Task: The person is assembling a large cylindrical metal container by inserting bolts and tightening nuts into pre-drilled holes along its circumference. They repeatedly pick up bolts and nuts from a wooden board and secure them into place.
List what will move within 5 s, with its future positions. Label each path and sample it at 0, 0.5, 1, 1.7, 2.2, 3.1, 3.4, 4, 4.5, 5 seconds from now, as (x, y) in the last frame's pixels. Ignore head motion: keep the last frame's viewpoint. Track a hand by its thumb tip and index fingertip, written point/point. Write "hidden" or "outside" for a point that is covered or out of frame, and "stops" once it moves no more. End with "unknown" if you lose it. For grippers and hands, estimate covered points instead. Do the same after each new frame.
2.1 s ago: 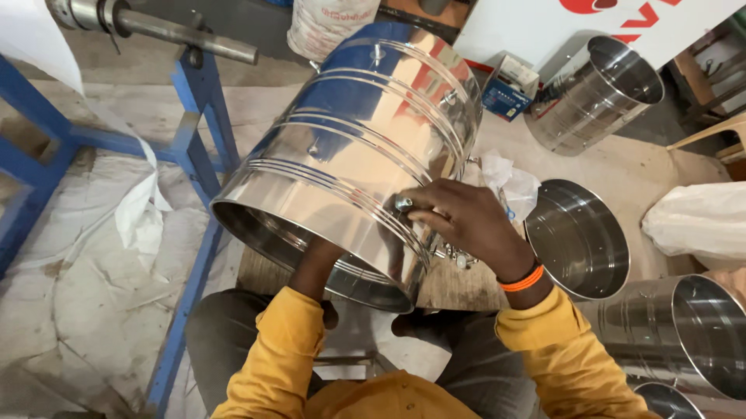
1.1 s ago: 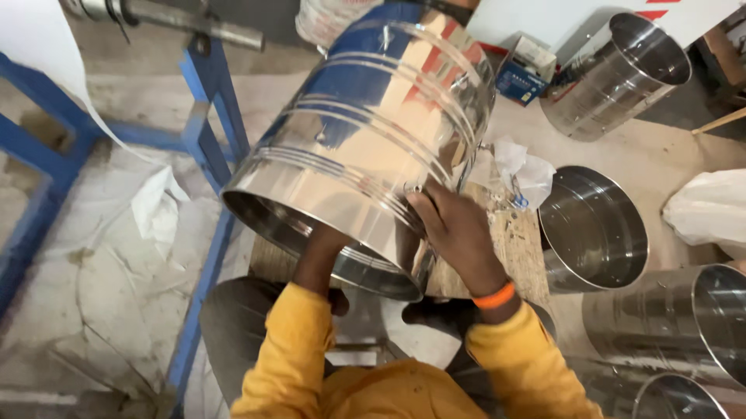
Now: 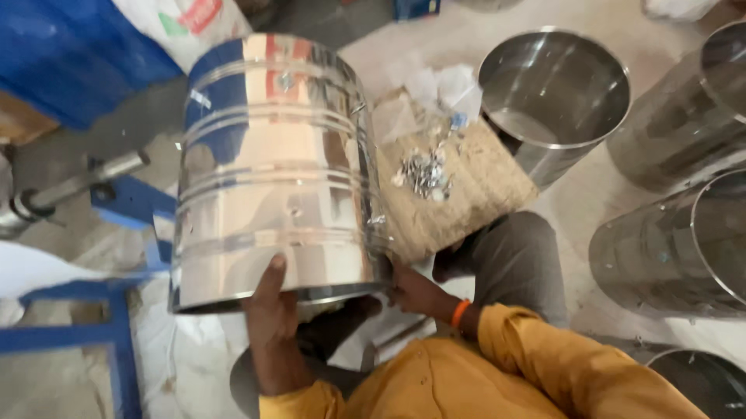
large ribbed steel drum: (277, 175) (252, 191) (245, 202) (220, 215) (230, 230) stops
small steel bolt: hidden hidden hidden (462, 182) (464, 175) (464, 180) (449, 238) (449, 223) (451, 226) (501, 176)
flat metal washer: hidden hidden hidden (451, 192) (451, 192) hidden hidden (425, 226) (433, 229) (485, 180)
left hand: (276, 275)/(274, 255) (264, 281)/(245, 255) (264, 291)/(243, 264) (303, 322)/(288, 283) (398, 328)/(398, 309) (454, 250)/(454, 240) (443, 239)/(444, 235) (426, 226)/(427, 230) (438, 227)/(435, 233) (465, 218)/(470, 204)
right hand: (387, 291)/(388, 246) (369, 297)/(370, 260) (380, 298)/(382, 274) (478, 182)/(471, 175) (469, 180)/(470, 171) (463, 187)/(467, 183) (453, 240)/(457, 238) (456, 221)/(453, 217) (451, 229)/(455, 222) (508, 183)/(503, 172)

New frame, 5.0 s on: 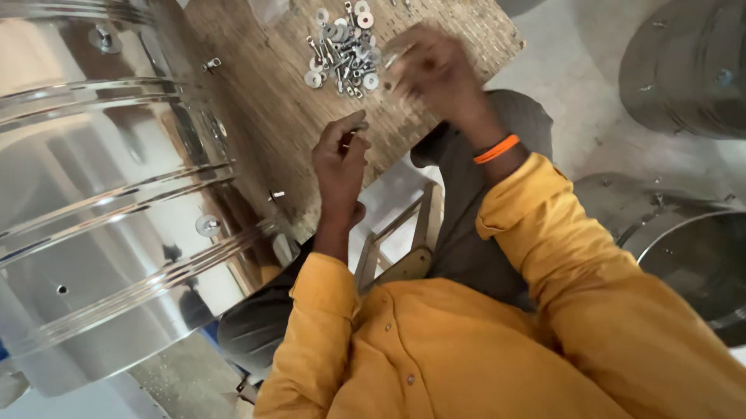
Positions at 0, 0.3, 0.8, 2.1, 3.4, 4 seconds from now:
small steel bolt: (393, 58) hidden hidden outside (481, 2) hidden
left hand: (363, 136)/(363, 114) (391, 88)/(392, 68) (416, 30)/(409, 15) (381, 33)/outside (360, 15)/outside (369, 89)/(347, 53)
right hand: (407, 67)/(394, 51) outside/(475, 4) (470, 12)/(469, 15) outside (483, 4)/outside outside/(467, 3)

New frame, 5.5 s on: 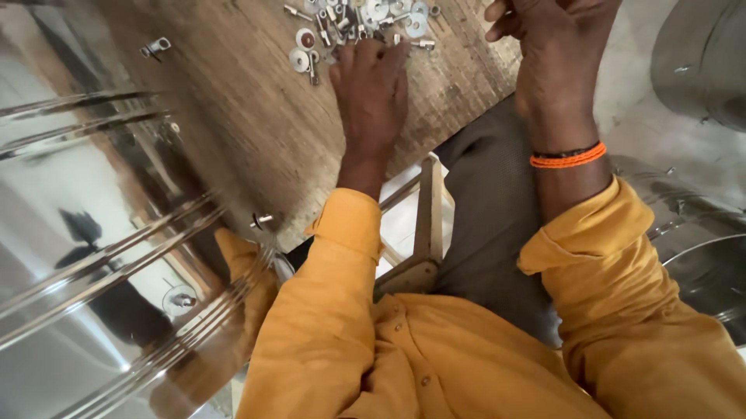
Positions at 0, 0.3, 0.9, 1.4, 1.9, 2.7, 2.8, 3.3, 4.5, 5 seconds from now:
large ribbed steel drum: (105, 215) (105, 215) (105, 215) (105, 215) outside outside outside outside outside outside
small steel bolt: hidden hidden outside (188, 257) outside outside outside outside outside outside
flat metal washer: hidden hidden outside (197, 257) outside outside outside outside hidden outside
left hand: (403, 70)/(406, 45) (408, 61)/(405, 44) (391, 180)/(383, 172) (272, 339)/(274, 334) outside (40, 268)/(38, 260) (31, 272)/(22, 264) (34, 256)/(37, 242) outside outside
right hand: outside outside outside (208, 257)/(192, 243) outside outside outside outside outside outside

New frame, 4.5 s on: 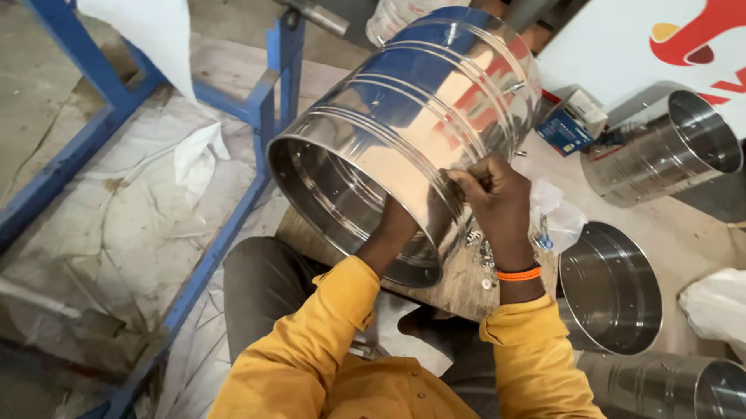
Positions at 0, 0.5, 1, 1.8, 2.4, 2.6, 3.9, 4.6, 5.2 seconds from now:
left hand: (433, 182)/(433, 173) (428, 183)/(427, 169) (430, 192)/(429, 177) (421, 193)/(419, 185) (415, 200)/(411, 188) (421, 199)/(420, 182) (428, 185)/(442, 183) (426, 173)/(442, 172) (433, 181)/(445, 179)
right hand: (456, 173)/(467, 171) (451, 177)/(462, 173) (452, 175)/(463, 172) (453, 178)/(453, 166) (451, 178)/(455, 163) (450, 179)/(453, 165) (458, 177)/(460, 168) (465, 173)/(475, 174) (456, 165)/(476, 166)

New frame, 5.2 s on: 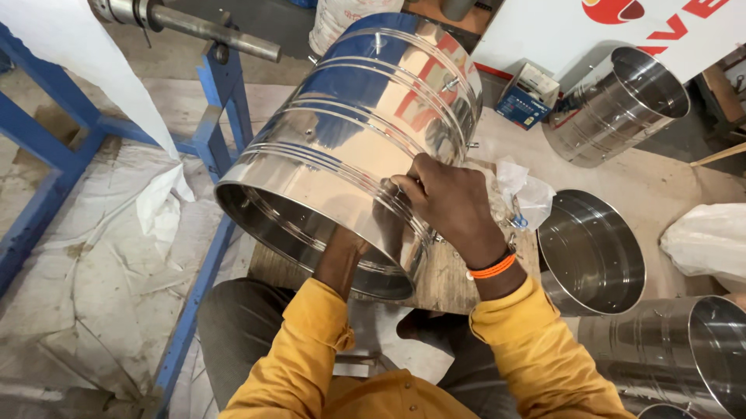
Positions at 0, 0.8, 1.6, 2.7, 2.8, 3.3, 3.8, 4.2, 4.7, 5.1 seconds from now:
large ribbed steel drum: (353, 157) (352, 155) (350, 162) (353, 152) (356, 154) (355, 151) (359, 154) (368, 153) (350, 158) (352, 152)
small steel bolt: (394, 184) (405, 181) (402, 188) (405, 182) (408, 181) (402, 179) (437, 277) stops
flat metal washer: (401, 182) (405, 181) (403, 189) hidden hidden (398, 178) (420, 236) (420, 236) hidden hidden
left hand: (384, 192)/(396, 188) (378, 192)/(388, 186) (383, 190)/(393, 183) (388, 184)/(398, 179) (385, 183)/(397, 181) (343, 174)/(362, 185) (283, 167)/(299, 170) (344, 205)/(347, 176) (374, 256)/(390, 245) (411, 262)/(399, 236)
right hand: (397, 178)/(416, 177) (417, 182)/(422, 180) (399, 181)/(420, 191) (410, 186)/(420, 181) (409, 183)/(423, 185) (417, 183)/(421, 194) (413, 305)/(444, 261) (413, 302)/(440, 270) (379, 302)/(379, 306) (387, 305)/(391, 305)

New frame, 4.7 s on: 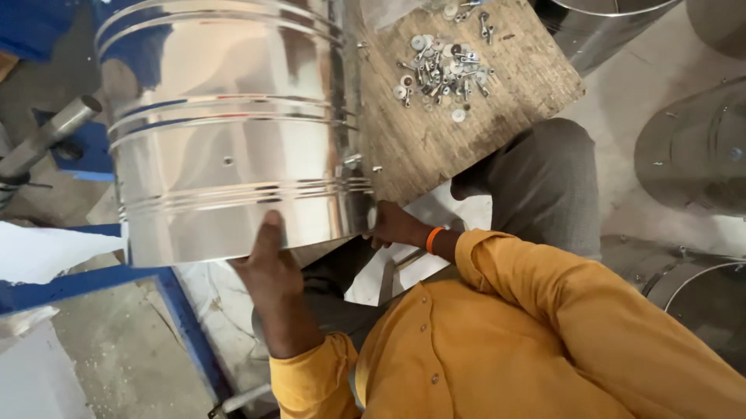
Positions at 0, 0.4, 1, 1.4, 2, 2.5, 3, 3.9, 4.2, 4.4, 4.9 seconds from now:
large ribbed steel drum: (233, 128) (227, 122) (213, 140) (221, 157) stops
small steel bolt: (483, 90) (483, 90) (483, 90) (483, 90) (483, 60) (508, 52) (504, 58) (467, 93) (466, 90) (496, 54) (516, 42)
flat metal washer: (458, 115) (458, 115) (458, 115) (458, 115) (458, 115) (458, 115) (448, 136) (430, 111) (436, 101) (468, 65) (490, 56)
left hand: (276, 229)/(275, 210) (306, 207)/(285, 188) (304, 228)/(310, 218) (395, 270)/(391, 274) (446, 241)/(443, 243) (464, 143)/(464, 126) (463, 128)/(460, 119) (450, 101)/(450, 97) (462, 91)/(461, 87) (468, 80)/(472, 69) (485, 110)/(482, 100)
right hand: (362, 230)/(368, 230) (374, 224)/(378, 221) (421, 181)/(412, 172) (504, 77)/(501, 71) (497, 65)/(496, 57) (513, 53)/(515, 54) (513, 60)/(515, 54) (475, 96)/(476, 89) (475, 92)/(478, 85) (505, 61)/(506, 55) (536, 49)/(531, 47)

